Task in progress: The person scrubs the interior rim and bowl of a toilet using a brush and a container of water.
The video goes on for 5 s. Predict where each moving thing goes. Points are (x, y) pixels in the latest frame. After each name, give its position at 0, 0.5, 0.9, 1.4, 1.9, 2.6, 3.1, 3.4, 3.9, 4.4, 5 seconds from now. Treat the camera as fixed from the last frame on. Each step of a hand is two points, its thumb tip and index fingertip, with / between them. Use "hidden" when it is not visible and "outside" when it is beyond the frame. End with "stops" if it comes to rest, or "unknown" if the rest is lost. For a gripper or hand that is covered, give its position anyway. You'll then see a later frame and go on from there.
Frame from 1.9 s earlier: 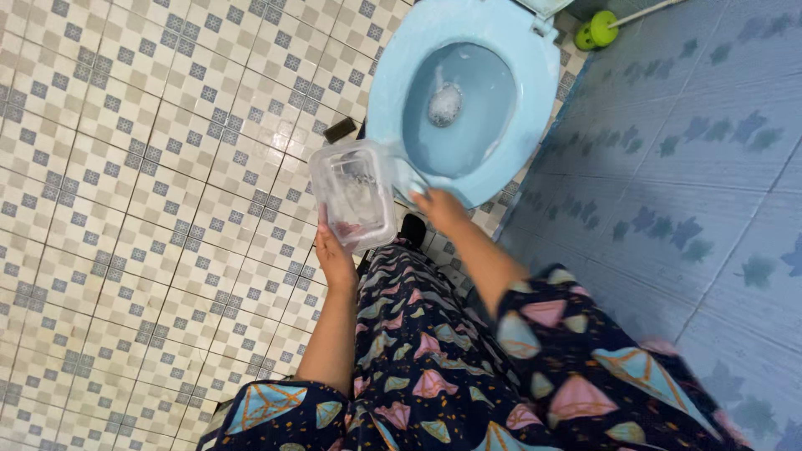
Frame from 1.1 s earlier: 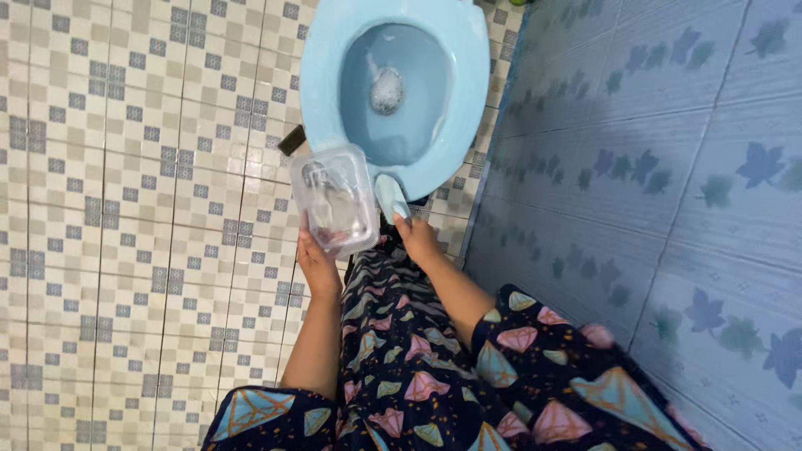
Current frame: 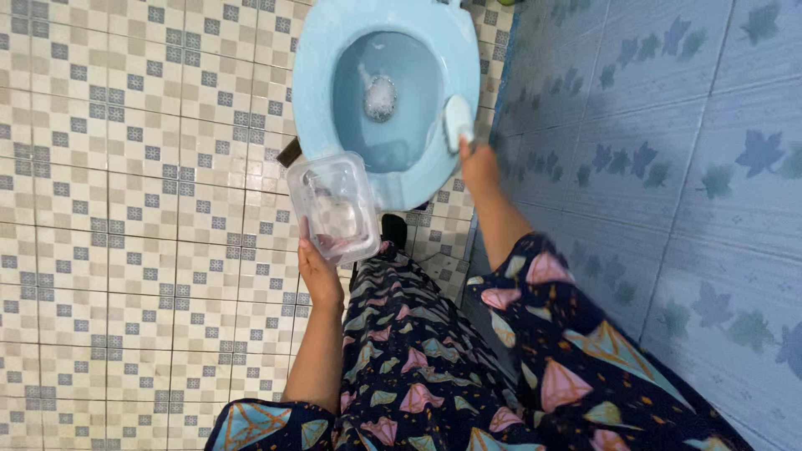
clear plastic container: (333, 207) (341, 199) (350, 201) (344, 211) (313, 234) (280, 251) (252, 215) (236, 185) (190, 101) (141, 63) outside
pale blue scrub brush with grey handle: (460, 127) (464, 144) (407, 200) (408, 217) (408, 215) (358, 206) (338, 197) (307, 140) (296, 122) (295, 113) (292, 77)
left hand: (303, 241)/(307, 220) (310, 228)/(313, 208) (317, 233)/(321, 211) (312, 242)/(316, 222) (282, 272)/(286, 248) (250, 291)/(252, 263) (217, 256)/(224, 232) (201, 222)/(209, 201) (129, 120)/(157, 108) (73, 75)/(107, 63) outside
right hand: (460, 139)/(466, 155) (469, 152)/(480, 168) (416, 213)/(428, 223) (417, 237)/(426, 226) (424, 235)/(431, 223) (363, 235)/(372, 225) (337, 229)/(349, 216) (298, 164)/(311, 175) (282, 148)/(301, 144) (270, 130)/(287, 136) (265, 90)/(277, 102)

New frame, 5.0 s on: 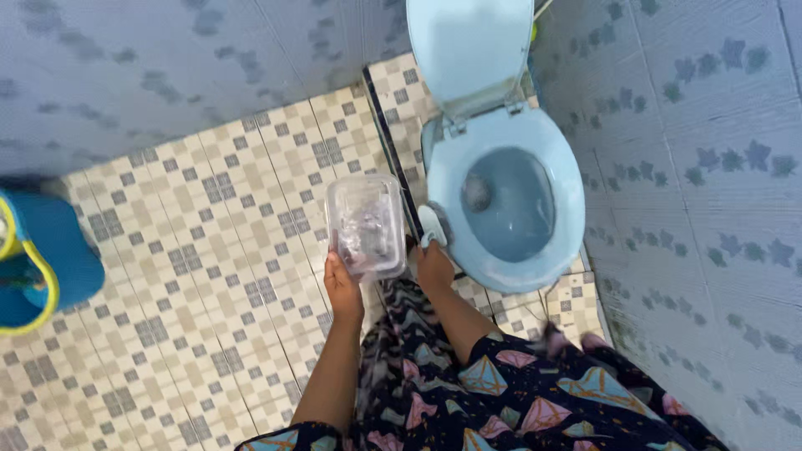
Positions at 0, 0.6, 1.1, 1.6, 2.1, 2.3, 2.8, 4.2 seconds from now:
clear plastic container: (366, 225) (358, 176) (410, 218) (481, 288) (565, 385) (599, 429) outside outside
pale blue scrub brush with grey handle: (431, 228) (429, 196) (472, 289) (573, 342) (586, 428) outside outside outside
left hand: (332, 255)/(334, 235) (317, 189)/(334, 190) (371, 215)/(383, 215) (445, 287)/(452, 280) (526, 385)/(527, 365) (563, 416)/(552, 416) outside outside
right hand: (419, 248)/(428, 251) (412, 210)/(421, 216) (463, 309)/(476, 314) (544, 361)/(566, 359) (567, 445)/(574, 437) outside outside outside

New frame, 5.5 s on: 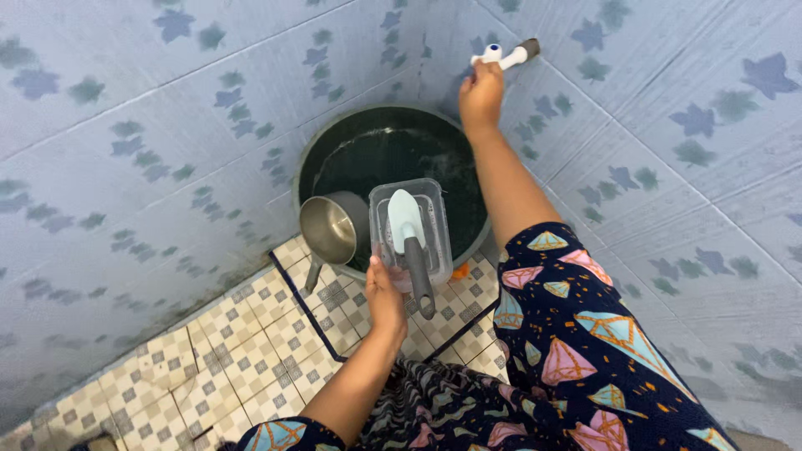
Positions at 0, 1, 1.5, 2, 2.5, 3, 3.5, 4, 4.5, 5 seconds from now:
clear plastic container: (410, 234) (163, 424) outside outside outside outside outside outside outside outside
pale blue scrub brush with grey handle: (410, 236) (166, 423) outside outside outside outside outside outside outside outside
left hand: (371, 256)/(389, 250) outside outside outside outside outside outside outside outside outside
right hand: (470, 79)/(473, 62) (97, 448)/(99, 436) outside outside outside outside outside outside outside outside

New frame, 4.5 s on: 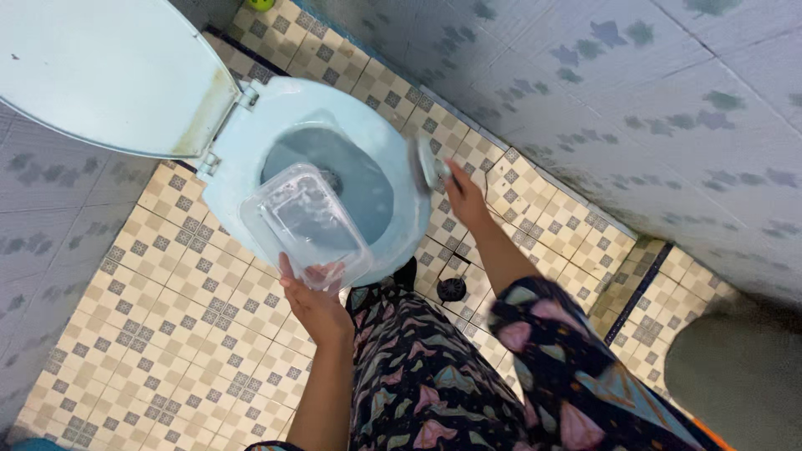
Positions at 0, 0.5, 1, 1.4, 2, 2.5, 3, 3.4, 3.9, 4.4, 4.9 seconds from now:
clear plastic container: (307, 229) (283, 228) (234, 249) (207, 277) (181, 311) (165, 331) (167, 348) (161, 355) (180, 335) (214, 321) (220, 333)
pale blue scrub brush with grey handle: (431, 167) (405, 131) (282, 81) (260, 88) (226, 116) (218, 186) (258, 251) (224, 229) (251, 210) (291, 250) (334, 275)
left hand: (283, 280)/(284, 255) (262, 281)/(263, 257) (217, 302)/(220, 279) (187, 331)/(193, 305) (165, 371)/(172, 340) (147, 394)/(157, 360) (144, 410)/(154, 373) (139, 420)/(155, 382) (154, 398)/(167, 361) (186, 380)/(197, 343) (202, 391)/(206, 360)
right hand: (447, 181)/(447, 160) (423, 143)/(421, 122) (305, 107)/(291, 75) (282, 110)/(269, 81) (246, 138)/(230, 108) (243, 206)/(226, 179) (277, 273)/(264, 248) (243, 250)/(228, 227) (268, 232)/(263, 206) (307, 272)/(301, 248) (358, 297)/(342, 275)

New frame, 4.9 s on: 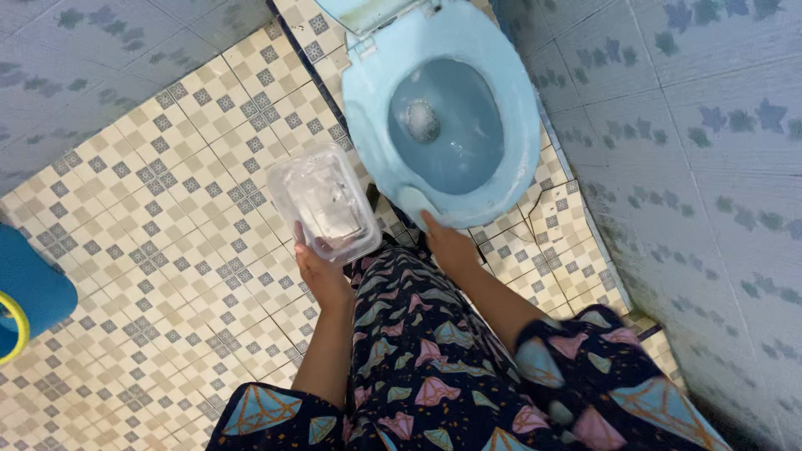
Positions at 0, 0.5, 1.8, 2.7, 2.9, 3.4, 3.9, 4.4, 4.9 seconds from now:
clear plastic container: (325, 204) (319, 221) (370, 242) (396, 245) (395, 244) (396, 239) (399, 236) (398, 230) (390, 213)
pale blue scrub brush with grey handle: (419, 208) (397, 191) (468, 221) (526, 208) (526, 206) (529, 209) (548, 209) (572, 195) (601, 169)
light blue toilet seat: (442, 119) (442, 119) (442, 119) (442, 119) (442, 119) (442, 119) (442, 119) (454, 116) (464, 105)
left hand: (296, 246)/(296, 223) (299, 267)/(296, 241) (346, 286)/(343, 257) (371, 279)/(368, 253) (372, 279)/(371, 256) (371, 274)/(368, 251) (371, 269)/(367, 243) (365, 272)/(365, 243) (352, 261)/(352, 231)
right hand: (430, 237)/(425, 211) (413, 216)/(405, 192) (475, 250)/(479, 223) (503, 213)/(506, 208) (502, 212)/(503, 207) (500, 212)/(503, 209) (512, 214)/(516, 212) (531, 204)/(535, 200) (548, 180)/(552, 176)

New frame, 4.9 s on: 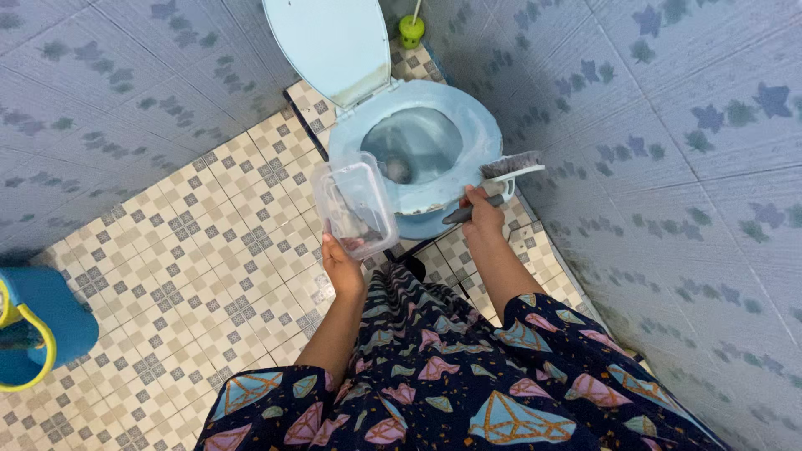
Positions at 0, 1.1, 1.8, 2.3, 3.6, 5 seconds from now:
clear plastic container: (355, 207) (300, 119) (247, 38) (233, 13) (242, 21) (269, 33)
pale blue scrub brush with grey handle: (505, 179) (467, 38) outside outside outside outside
light blue toilet seat: (415, 147) (402, 76) (369, 9) outside outside outside
left hand: (326, 236)/(330, 222) (269, 156)/(276, 141) (211, 73)/(230, 69) (197, 46)/(228, 51) (213, 48)/(237, 51) (240, 63)/(266, 68)
right hand: (470, 189)/(475, 188) (423, 58)/(433, 63) outside outside outside outside

